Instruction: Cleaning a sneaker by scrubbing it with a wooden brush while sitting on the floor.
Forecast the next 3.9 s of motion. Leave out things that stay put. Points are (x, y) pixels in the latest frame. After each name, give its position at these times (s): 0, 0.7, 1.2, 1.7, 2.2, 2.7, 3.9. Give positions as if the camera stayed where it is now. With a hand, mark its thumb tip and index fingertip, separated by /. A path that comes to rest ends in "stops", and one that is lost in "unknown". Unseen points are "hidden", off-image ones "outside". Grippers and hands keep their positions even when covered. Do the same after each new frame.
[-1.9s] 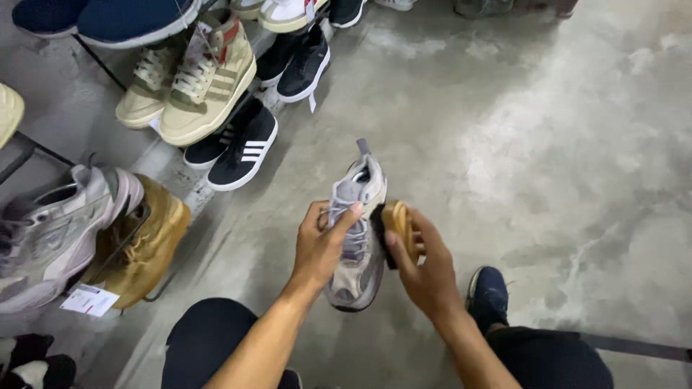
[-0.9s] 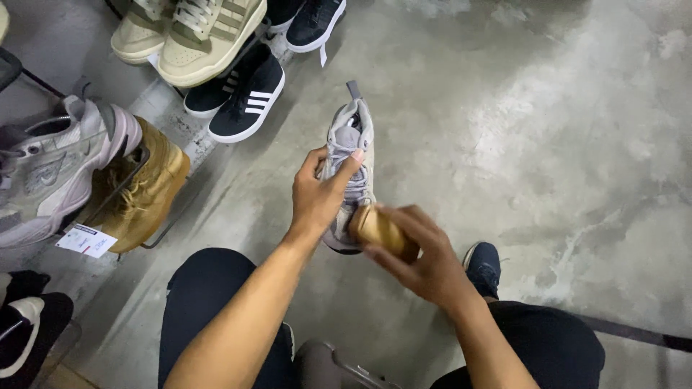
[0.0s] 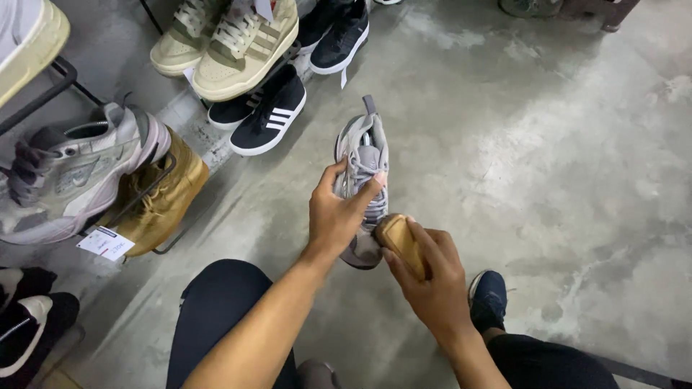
wooden shoe brush: (401, 245) (406, 238) (413, 239) (422, 237) (403, 244) (400, 254) (403, 255)
left hand: (381, 176)/(357, 162) (367, 165)/(353, 160) (343, 156)/(345, 160) (368, 172)/(357, 167) (363, 171)/(350, 164) (365, 169)/(346, 165) (361, 168)/(339, 163)
right hand: (388, 256)/(410, 218) (407, 248)/(418, 216) (416, 242)/(424, 212) (421, 243)/(434, 210) (396, 256)/(414, 215) (389, 265)/(405, 225) (386, 265)/(406, 225)

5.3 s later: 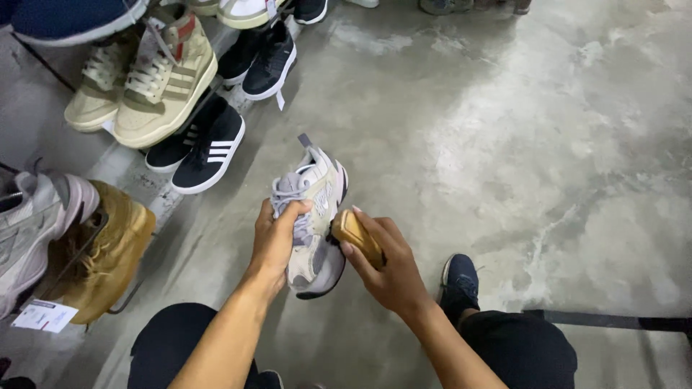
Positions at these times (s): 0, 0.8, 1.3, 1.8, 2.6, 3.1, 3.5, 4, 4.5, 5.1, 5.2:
grey and lilac sneaker: (315, 221) (320, 225) (326, 232) (327, 229) (331, 229) (339, 240) (343, 249) (344, 253) (338, 240) stops
wooden shoe brush: (358, 238) (366, 235) (371, 234) (368, 243) (362, 253) (382, 222) (390, 217) (393, 217) (374, 230) (386, 223) (391, 218)
left hand: (311, 198)/(298, 200) (317, 201)/(306, 198) (324, 206)/(314, 200) (321, 206)/(315, 196) (328, 214)/(319, 209) (341, 227)/(329, 219) (352, 237)/(340, 224) (354, 242)/(341, 229) (342, 219)/(332, 215) (342, 201)/(333, 212) (345, 200)/(336, 213)
right hand: (346, 246)/(355, 209) (356, 243)/(366, 208) (357, 241)/(369, 207) (356, 255)/(366, 214) (347, 267)/(358, 223) (367, 230)/(390, 198) (374, 221)/(399, 193) (377, 221)/(404, 191) (360, 240)/(381, 201) (369, 231)/(391, 197) (375, 222)/(396, 192)

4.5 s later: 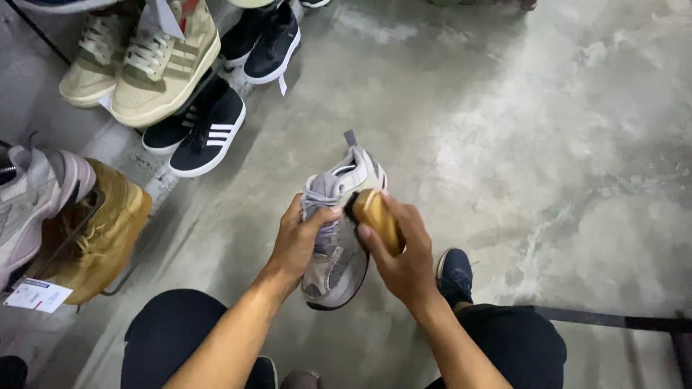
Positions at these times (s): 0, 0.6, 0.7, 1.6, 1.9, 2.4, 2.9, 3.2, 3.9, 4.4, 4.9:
grey and lilac sneaker: (341, 229) (344, 229) (346, 230) (341, 229) (338, 227) (334, 219) (331, 217) (332, 218) (335, 221) (329, 204) (343, 218)
wooden shoe brush: (376, 220) (388, 215) (393, 210) (383, 214) (385, 216) (376, 213) (378, 224) (376, 229) (370, 245) (373, 235) (382, 241)
left hand: (346, 208)/(335, 204) (347, 189)/(337, 200) (351, 189)/(340, 202) (348, 187)/(334, 205) (344, 192)/(333, 201) (342, 184)/(330, 199) (342, 192)/(331, 196) (344, 193)/(333, 194) (340, 193)/(337, 196) (315, 179)/(322, 179) (344, 209)/(346, 199)
right hand: (361, 230)/(385, 192) (371, 221)/(394, 189) (377, 213)/(400, 183) (367, 220)/(389, 189) (372, 220)/(395, 192) (363, 219)/(383, 186) (364, 231)/(384, 196) (363, 238)/(378, 199) (355, 260)/(366, 216) (375, 234)/(384, 201) (386, 237)/(388, 204)

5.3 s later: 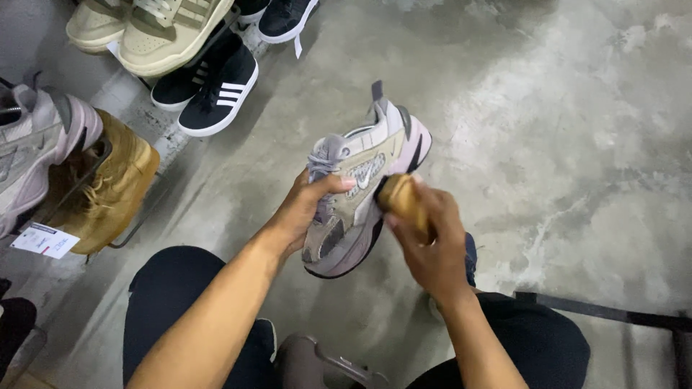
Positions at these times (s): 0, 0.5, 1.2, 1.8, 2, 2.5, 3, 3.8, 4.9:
grey and lilac sneaker: (357, 189) (361, 190) (368, 210) (370, 217) (366, 215) (368, 218) (368, 225) (366, 221) (347, 204)
wooden shoe brush: (405, 206) (415, 206) (414, 202) (423, 194) (403, 206) (443, 190) (465, 180) (463, 180) (428, 183)
left hand: (362, 177)/(361, 158) (366, 179)/(366, 159) (374, 208)/(374, 181) (385, 217)/(384, 186) (377, 213)/(376, 183) (381, 217)/(383, 185) (371, 231)/(379, 193) (371, 228)/(370, 196) (356, 214)/(349, 173)
right hand: (388, 216)/(418, 175) (393, 213)/(426, 175) (391, 210)/(430, 174) (402, 199)/(437, 166) (381, 214)/(409, 178) (423, 194)/(461, 164) (448, 183)/(486, 156) (443, 183)/(480, 157) (415, 187)/(445, 155)

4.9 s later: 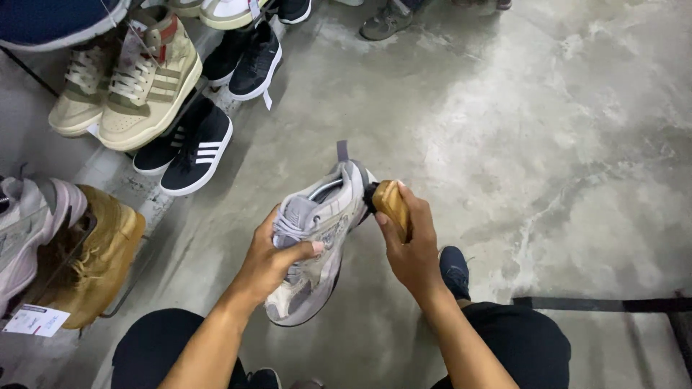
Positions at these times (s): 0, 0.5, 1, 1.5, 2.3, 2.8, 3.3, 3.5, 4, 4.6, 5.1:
grey and lilac sneaker: (317, 241) (318, 243) (323, 249) (326, 248) (326, 240) (327, 233) (325, 234) (330, 233) (332, 239) (337, 255) (340, 258)
wooden shoe brush: (390, 210) (398, 206) (403, 199) (403, 199) (392, 207) (382, 220) (386, 222) (383, 216) (379, 222) (407, 205) (403, 208)
left hand: (326, 249)/(316, 212) (326, 249)/(318, 214) (327, 256)/(325, 218) (330, 256)/(330, 217) (324, 242)/(323, 210) (319, 233)/(320, 203) (313, 223)/(323, 207) (318, 225)/(329, 214) (328, 237)/(329, 211) (340, 261)/(337, 223) (349, 261)/(342, 225)
right hand: (380, 215)/(401, 183) (389, 213)/(410, 185) (398, 204)/(415, 174) (394, 206)/(416, 173) (378, 217)/(404, 181) (367, 230)/(391, 194) (369, 231)/(394, 200) (369, 227)/(395, 196) (363, 234)/(386, 197) (395, 212)/(420, 180) (392, 214)/(417, 182)

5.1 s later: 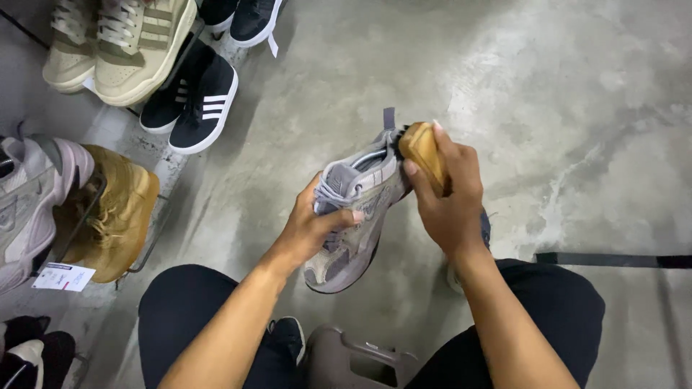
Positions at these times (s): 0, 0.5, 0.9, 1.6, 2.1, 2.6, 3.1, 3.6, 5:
grey and lilac sneaker: (355, 213) (347, 203) (346, 203) (336, 229) (357, 223) (330, 198) (315, 181) (320, 176) (322, 178)
wooden shoe brush: (424, 157) (401, 169) (404, 168) (395, 173) (438, 168) (396, 161) (371, 171) (371, 173) (380, 157)
left hand: (364, 215)/(357, 178) (353, 203)/(346, 166) (348, 202)/(341, 169) (346, 220)/(332, 188) (364, 221)/(351, 187) (331, 193)/(326, 170) (311, 175)/(313, 153) (312, 170)/(317, 148) (319, 170)/(319, 147)
right hand: (412, 164)/(442, 127) (385, 180)/(410, 142) (386, 179)/(413, 140) (381, 188)/(402, 142) (419, 177)/(452, 135) (379, 172)/(407, 132) (357, 190)/(371, 143) (354, 193)/(367, 146) (370, 171)/(387, 130)

